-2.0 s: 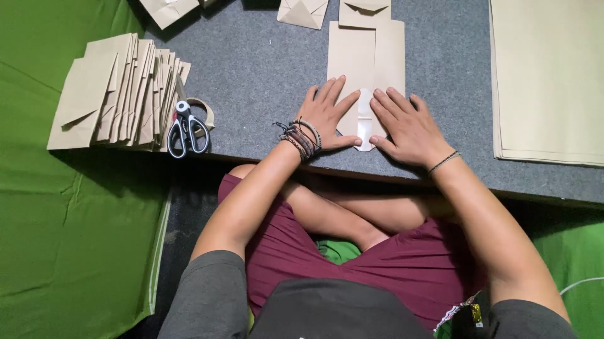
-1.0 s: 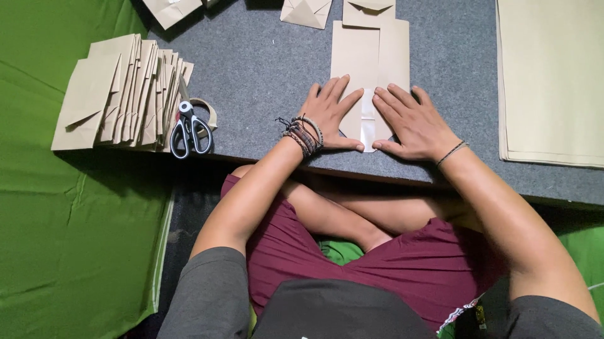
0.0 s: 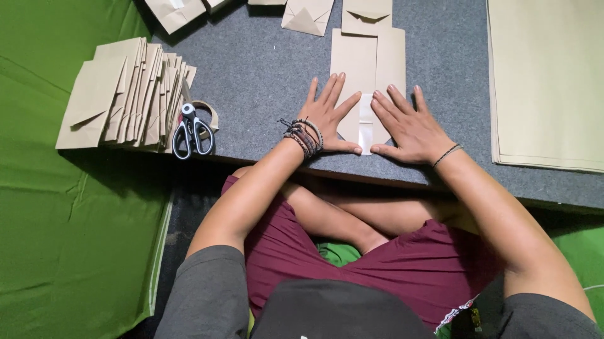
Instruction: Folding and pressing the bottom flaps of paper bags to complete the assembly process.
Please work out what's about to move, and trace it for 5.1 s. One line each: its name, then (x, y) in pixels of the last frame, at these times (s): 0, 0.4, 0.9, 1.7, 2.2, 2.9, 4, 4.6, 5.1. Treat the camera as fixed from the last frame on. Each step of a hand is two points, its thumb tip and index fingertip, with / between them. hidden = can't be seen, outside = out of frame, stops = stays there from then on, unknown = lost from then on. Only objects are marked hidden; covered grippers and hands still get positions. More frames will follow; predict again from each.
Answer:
left hand: (361, 153)/(358, 93) (360, 152)/(358, 93) (360, 152)/(357, 92) (363, 151)/(358, 87) (377, 157)/(386, 106) (383, 143)/(382, 107) (376, 140)/(379, 106) stops
right hand: (371, 150)/(374, 101) (372, 149)/(373, 101) (372, 149)/(373, 102) (372, 155)/(379, 96) (382, 150)/(411, 115) (383, 160)/(399, 129) (394, 153)/(407, 127) (387, 163)/(389, 141) (377, 120)/(379, 99)

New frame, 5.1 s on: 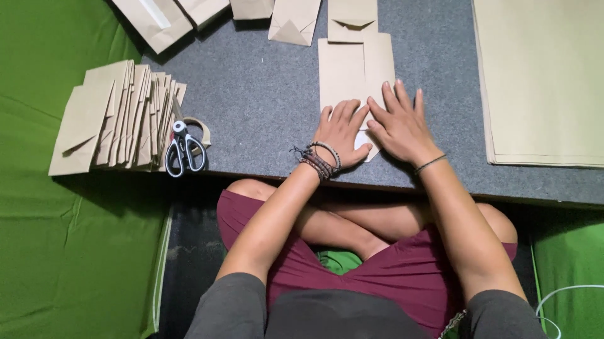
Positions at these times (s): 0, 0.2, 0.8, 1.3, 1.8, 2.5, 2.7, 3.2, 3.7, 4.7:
left hand: (369, 147)/(366, 107) (368, 146)/(365, 106) (367, 146)/(365, 106) (368, 146)/(365, 106) (368, 145)/(362, 105) (362, 131)/(357, 88) (344, 141)/(343, 102) (344, 149)/(337, 113) (348, 179)/(347, 148) (356, 131)/(349, 107)
right hand: (370, 124)/(370, 102) (376, 131)/(374, 106) (372, 125)/(370, 106) (394, 145)/(392, 125) (368, 127)/(370, 105) (367, 129)/(366, 102) (354, 130)/(356, 101) (354, 132)/(351, 104) (353, 132)/(350, 104) (358, 131)/(351, 107)

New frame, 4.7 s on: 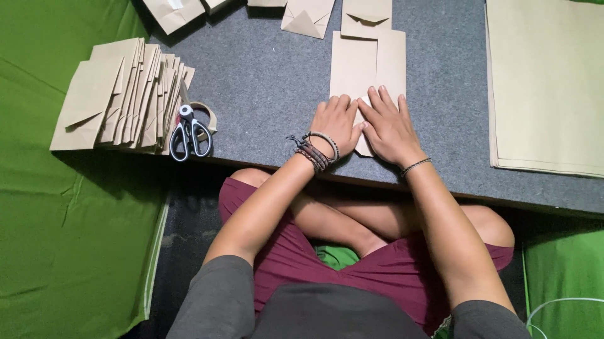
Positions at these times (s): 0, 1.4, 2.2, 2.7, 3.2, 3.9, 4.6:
brown paper bag with taped bottom flaps: (367, 90) (371, 91) (372, 91) (374, 91) (374, 91) (360, 116) (335, 121)
left hand: (363, 126)/(356, 102) (349, 124)/(352, 102) (346, 118)/(344, 114) (361, 134)/(375, 118) (357, 143)/(369, 119) (397, 180)/(390, 149) (373, 139)/(374, 118)
right hand: (365, 125)/(359, 102) (388, 120)/(389, 112) (387, 119)/(384, 119) (388, 132)/(382, 123) (391, 132)/(388, 122) (401, 139)/(406, 135) (390, 115)/(390, 100)

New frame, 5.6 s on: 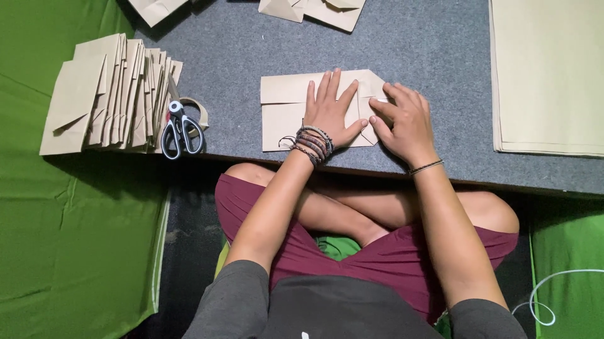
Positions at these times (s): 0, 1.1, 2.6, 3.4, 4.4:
right hand: (371, 118)/(370, 103) (373, 119)/(371, 113) (384, 105)/(384, 94) (371, 121)/(363, 101) (375, 121)/(366, 100)

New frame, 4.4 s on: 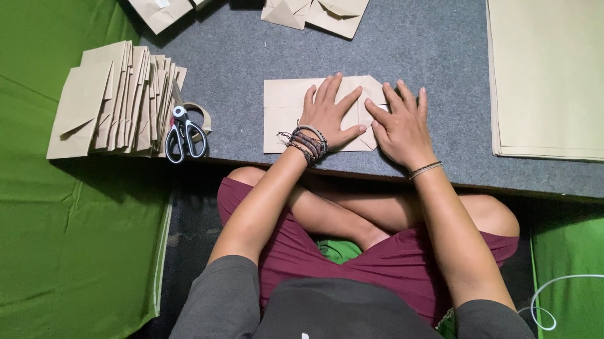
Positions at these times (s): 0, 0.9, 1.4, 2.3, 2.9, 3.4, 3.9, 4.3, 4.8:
brown paper bag with taped bottom flaps: (330, 114) (330, 115) (330, 115) (330, 112) (329, 117) (329, 116) (336, 106) (372, 104) (406, 87)
left hand: (366, 129)/(360, 90) (363, 134)/(358, 91) (360, 131)/(359, 90) (356, 131)/(358, 87) (359, 135)/(360, 114) (360, 135)/(356, 118) (357, 140)/(367, 117) (381, 158)/(388, 143) (383, 128)/(390, 118)
right hand: (376, 125)/(367, 105) (365, 118)/(360, 103) (361, 132)/(360, 123) (383, 130)/(380, 117) (367, 119)/(365, 103) (362, 109)/(359, 95) (413, 106)/(410, 102) (442, 142)/(430, 123) (428, 150)/(423, 129)

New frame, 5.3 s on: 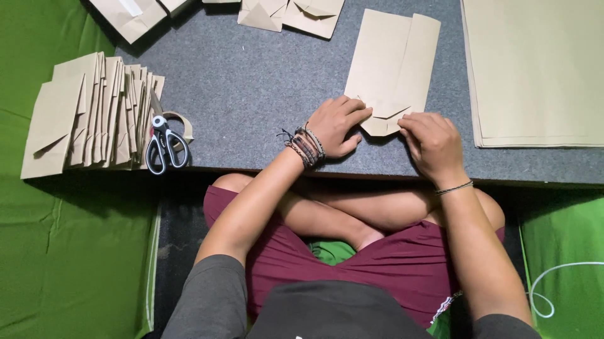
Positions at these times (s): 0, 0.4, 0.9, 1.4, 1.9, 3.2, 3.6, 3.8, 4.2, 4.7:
brown paper bag with taped bottom flaps: (391, 73) (381, 76) (381, 70) (378, 68) (342, 90) (325, 133) stops
left hand: (359, 138)/(370, 111) (364, 126)/(365, 119) (362, 114)/(353, 117) (364, 113)/(348, 116) (375, 153)/(384, 118) (366, 150)/(368, 134) (366, 150)/(370, 129) (365, 147)/(371, 123) stops
right hand: (399, 129)/(398, 125) (386, 148)/(391, 127) (394, 116)/(400, 124) (390, 114)/(405, 123) (392, 110)/(400, 106) (377, 152)/(375, 136) (377, 150)/(374, 130) (374, 148)/(375, 130) (369, 143)/(377, 117) (381, 128)/(383, 107)

